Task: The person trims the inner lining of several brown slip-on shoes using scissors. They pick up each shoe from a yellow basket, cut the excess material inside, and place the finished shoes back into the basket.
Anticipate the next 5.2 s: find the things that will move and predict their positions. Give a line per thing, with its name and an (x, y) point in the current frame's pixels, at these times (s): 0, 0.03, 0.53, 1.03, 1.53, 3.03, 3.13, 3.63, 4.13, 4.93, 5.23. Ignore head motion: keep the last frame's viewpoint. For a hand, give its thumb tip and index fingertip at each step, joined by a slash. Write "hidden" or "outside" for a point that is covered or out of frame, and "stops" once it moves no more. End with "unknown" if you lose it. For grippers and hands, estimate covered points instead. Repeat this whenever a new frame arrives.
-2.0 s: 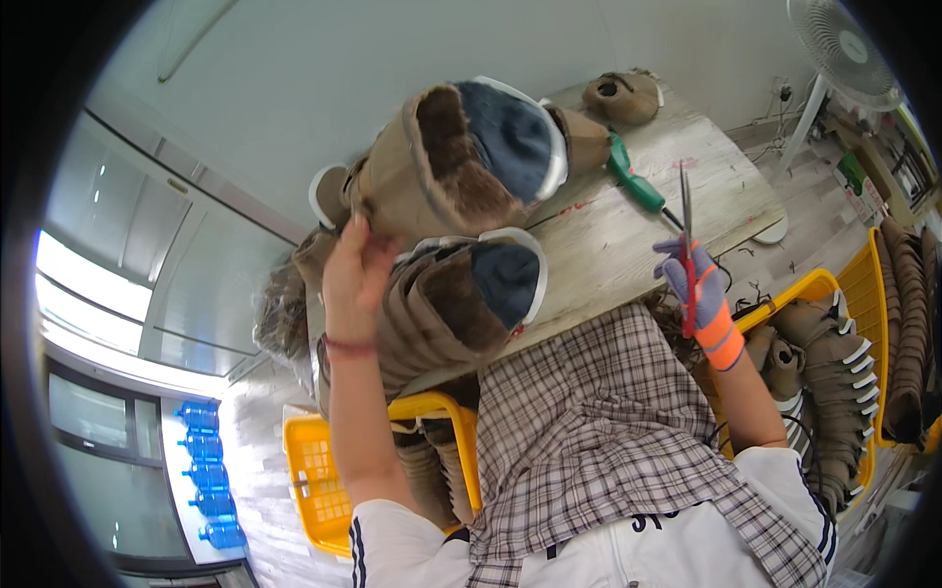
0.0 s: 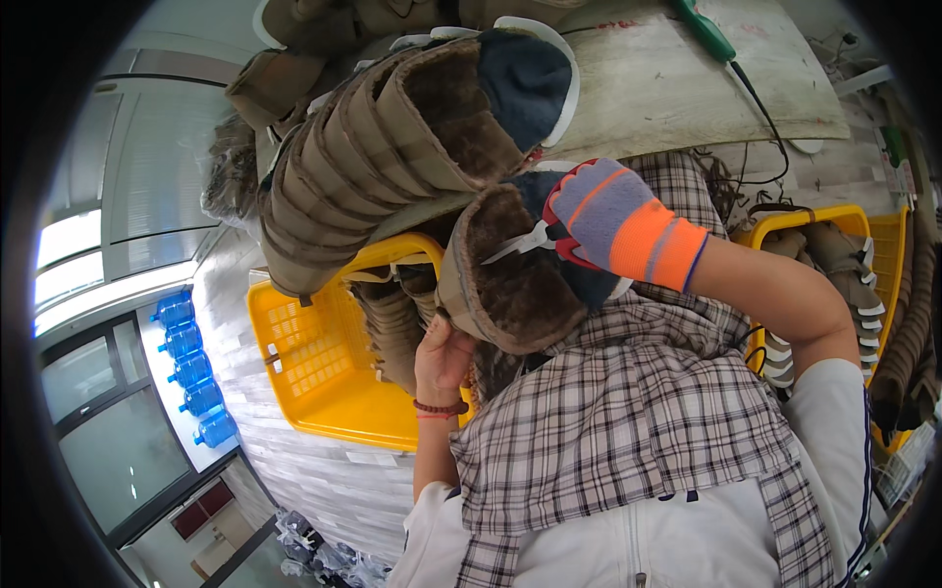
red-handled scissors: (542, 237) (541, 237) (542, 232) (558, 227) (680, 104) (794, 83) stops
green electric cutter: (706, 32) (706, 32) (706, 32) (706, 32) (706, 32) (747, 111) (751, 124) (745, 128) (730, 96) (744, 80) (759, 84)
brown fur-lined shoe upper: (518, 268) (518, 268) (522, 266) (527, 264) (527, 246) (483, 74) (476, 72) (476, 55) (485, 1) outside outside
right hand: (569, 242)/(572, 221) (567, 239)/(571, 220) (570, 239)/(569, 215) (585, 236)/(579, 210) (677, 116)/(698, 116) (769, 177)/(777, 119) (770, 187)/(779, 128) (759, 189)/(776, 125) (747, 169)/(769, 95) (756, 142)/(770, 91) (767, 135)/(779, 97)

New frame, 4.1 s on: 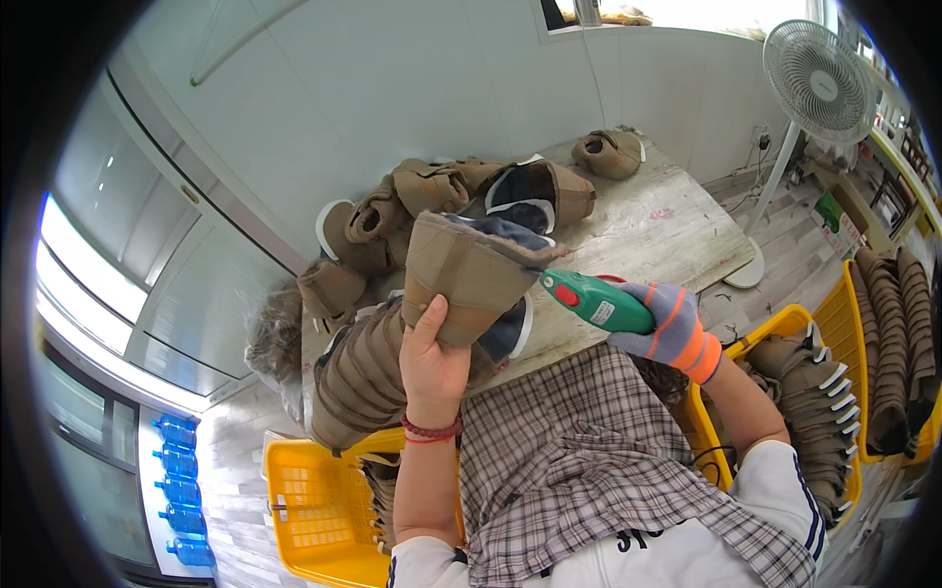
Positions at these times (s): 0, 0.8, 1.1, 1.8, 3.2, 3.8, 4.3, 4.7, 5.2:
red-handled scissors: (609, 279) (609, 279) (609, 279) (609, 279) (609, 279) (609, 279) (577, 277) (588, 283) (630, 279)
green electric cutter: (596, 301) (614, 282) (628, 279) (671, 267) (625, 239) stops
stack of nested brown shoe uppers: (371, 367) (371, 367) (371, 367) (371, 367) (395, 356) (411, 349) stops
brown fur-lined shoe upper: (468, 273) (516, 227) (535, 212) (587, 243) (485, 317) stops
brown fur-lined shoe upper: (331, 290) (331, 290) (331, 290) (331, 290) (331, 290) (331, 290) (335, 286) (321, 280) (386, 384)
left hand: (437, 301)/(435, 269) (529, 301)/(526, 282) (537, 301)/(541, 279) (569, 334)/(580, 312) (356, 339)/(346, 324) (373, 348)/(366, 329) (316, 296)/(301, 279) (304, 270)/(295, 268) (288, 434)/(306, 417)
right hand: (612, 340)/(616, 291) (618, 321)/(627, 284) (626, 313)/(637, 282) (671, 290)/(668, 287) (468, 344)/(472, 329) (455, 344)/(448, 344) (594, 289)/(594, 277) (615, 302)/(615, 287) (636, 284)/(635, 281)

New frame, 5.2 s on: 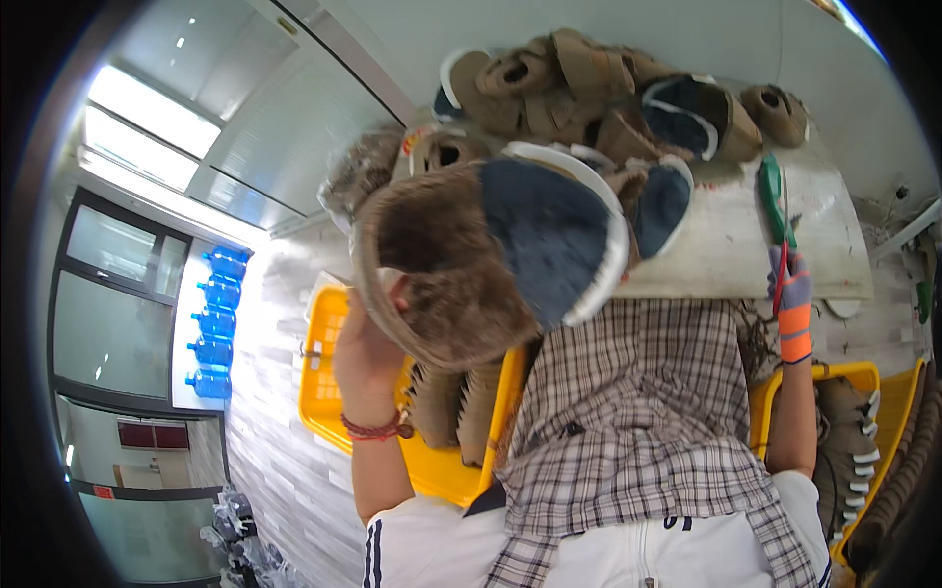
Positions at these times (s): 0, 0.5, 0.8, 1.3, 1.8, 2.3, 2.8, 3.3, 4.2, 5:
red-handled scissors: (784, 253) (604, 366) (580, 378) (662, 339) (658, 322) (660, 224) (643, 181) (755, 213) (746, 221) (745, 230)
stack of nested brown shoe uppers: (626, 206) (626, 206) (626, 206) (626, 206) (626, 206) (547, 219) (528, 220) (520, 238) (532, 237) (488, 241)
brown fur-lined shoe upper: (486, 257) (553, 360) (551, 373) (594, 362) (677, 362) (659, 242) (637, 211) (674, 223) (674, 223) hidden
left hand: (347, 293)/(376, 275) (473, 372)/(489, 361) (478, 379)/(495, 364) (510, 359)/(536, 348) (603, 334)/(621, 321) (511, 187)/(499, 173) (531, 189)/(515, 169) (413, 237)/(395, 209) (525, 206)/(505, 170) (388, 285)/(397, 277)
right hand: (775, 257)/(773, 254) (632, 376)/(638, 354) (608, 381)/(612, 364) (652, 356)/(665, 329) (635, 352)/(654, 321) (648, 237)/(657, 217) (608, 202)/(612, 187) (744, 223)/(760, 228) (750, 234)/(762, 232) (623, 204)/(617, 190)

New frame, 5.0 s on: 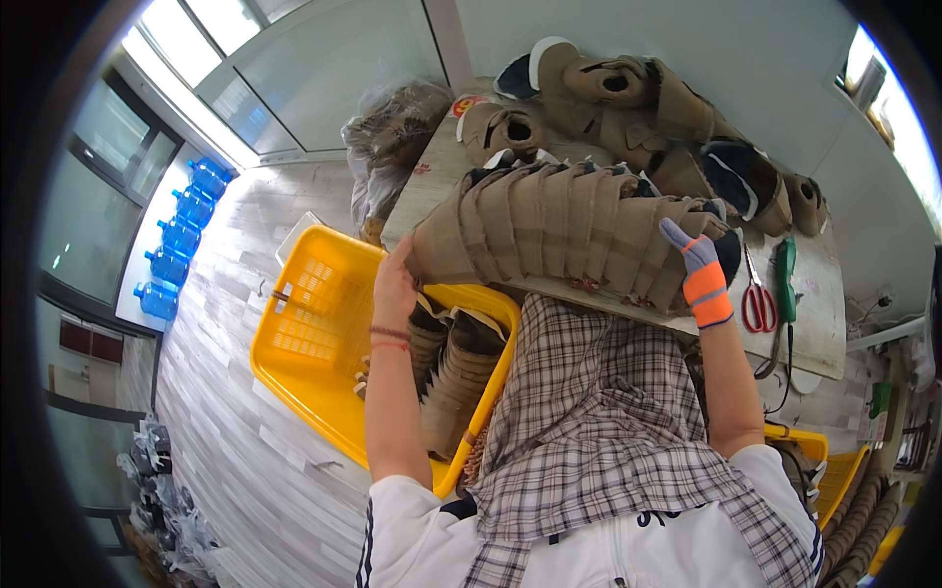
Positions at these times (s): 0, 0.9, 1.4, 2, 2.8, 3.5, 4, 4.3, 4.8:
stack of nested brown shoe uppers: (567, 228) (365, 336) (330, 335) (308, 329) (349, 332) (343, 337) (342, 333) (342, 345) (335, 324)
yellow plastic basket: (380, 357) (380, 357) (380, 357) (380, 357) (380, 357) (373, 331) (372, 322) (372, 323) (365, 313)
left hand: (404, 242)/(413, 238) (343, 452)/(334, 423) (339, 455)/(326, 438) (309, 420)/(298, 413) (357, 385)/(362, 395) (379, 313)/(378, 303) (381, 312)/(379, 316) (383, 315)/(380, 314) (355, 293)/(356, 283)
right hand: (664, 236)/(662, 221) (408, 319)/(394, 296) (351, 327)/(342, 309) (336, 316)/(332, 307) (402, 297)/(389, 274) (403, 279)/(414, 260) stops

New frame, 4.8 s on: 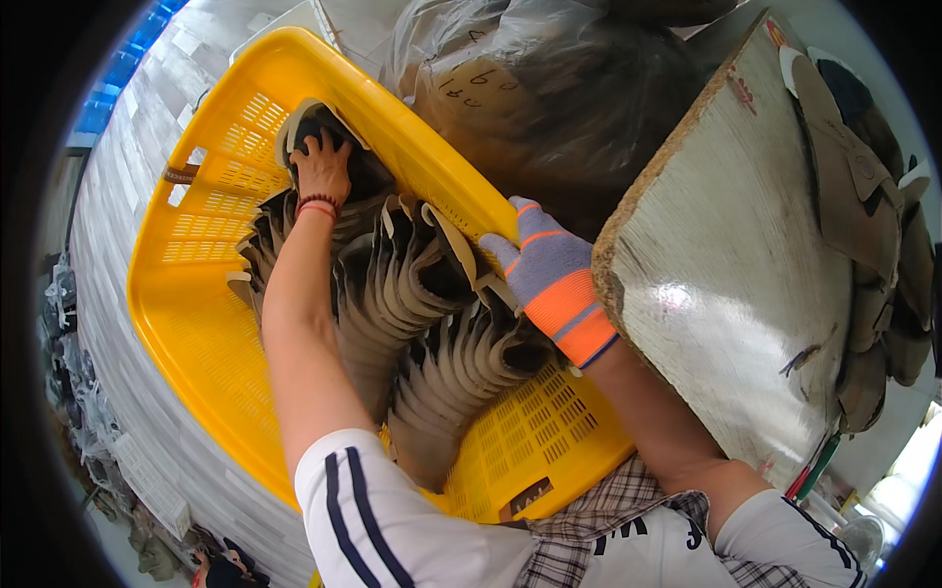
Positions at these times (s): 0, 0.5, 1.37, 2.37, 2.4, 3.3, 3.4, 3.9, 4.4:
red-handled scissors: (802, 478) (802, 478) (802, 478) (821, 499) (822, 504) (834, 570) (834, 570) (820, 517) outside
stack of nested brown shoe uppers: (284, 228) (271, 248) (320, 281) stops
brown fur-lined shoe upper: (843, 169) (843, 169) (843, 169) (872, 257) (882, 265) (779, 396) (768, 409) (676, 495) (690, 487)
brown fur-lined shoe upper: (858, 390) (858, 390) (858, 390) (858, 390) (858, 390) (837, 380) stops
yellow plastic basket: (371, 294) (356, 325) (388, 384) (522, 541) stops
left hand: (336, 165)/(344, 144) (342, 183)/(345, 165) (305, 305)/(297, 288) (893, 350)/(898, 303) (906, 371)/(910, 317) (747, 483)/(764, 457) (725, 509)/(743, 478) (656, 523)/(666, 496) (674, 502)/(679, 482)
right hand: (486, 244)/(518, 209) (472, 247)/(504, 210) (504, 328)/(543, 271) (792, 473)/(805, 469) (794, 474)/(807, 471) (831, 417)/(829, 404) (824, 451)/(828, 445) (785, 458)/(793, 455) (773, 523)/(793, 516)

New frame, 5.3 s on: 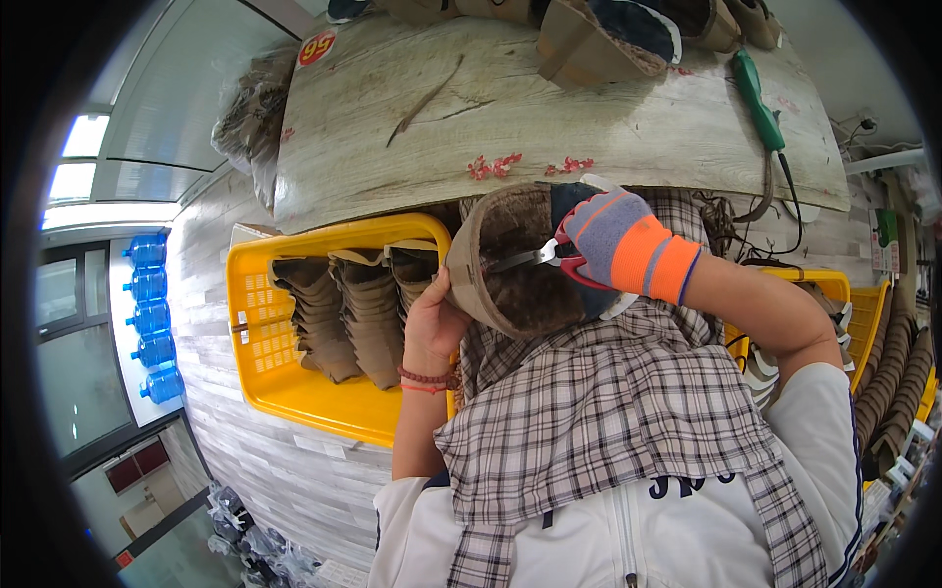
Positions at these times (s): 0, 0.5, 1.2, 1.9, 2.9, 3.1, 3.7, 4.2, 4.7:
red-handled scissors: (549, 254) (577, 249) (570, 264) (571, 237) (555, 207) (515, 229) (579, 272) (777, 124) (799, 115)
brown fur-lined shoe upper: (527, 259) (530, 263) (532, 262) (544, 246) (607, 195) (609, 197) (638, 179) (696, 154) (699, 154)
brown fur-lined shoe upper: (603, 43) (603, 43) (603, 43) (603, 43) (603, 43) (603, 43) (603, 43) (603, 43) (573, 30)
yellow plastic basket: (340, 326) (340, 326) (340, 326) (340, 326) (327, 355) (332, 374) (349, 379) (325, 362) (325, 362)
left hand: (437, 267)/(461, 256) (439, 269)/(460, 256) (443, 268)/(467, 254) (449, 274)/(451, 250) (424, 448)/(427, 434) (401, 445)/(402, 436) (433, 316)/(416, 309) (385, 237)/(396, 235) (474, 53)/(493, 51)
right hand: (578, 257)/(575, 240) (594, 263)/(592, 235) (588, 285)/(589, 253) (534, 249)/(552, 225) (608, 201)/(611, 162) (612, 202)/(617, 163) (668, 191)/(665, 136) (693, 144)/(704, 133) (681, 160)/(695, 140)

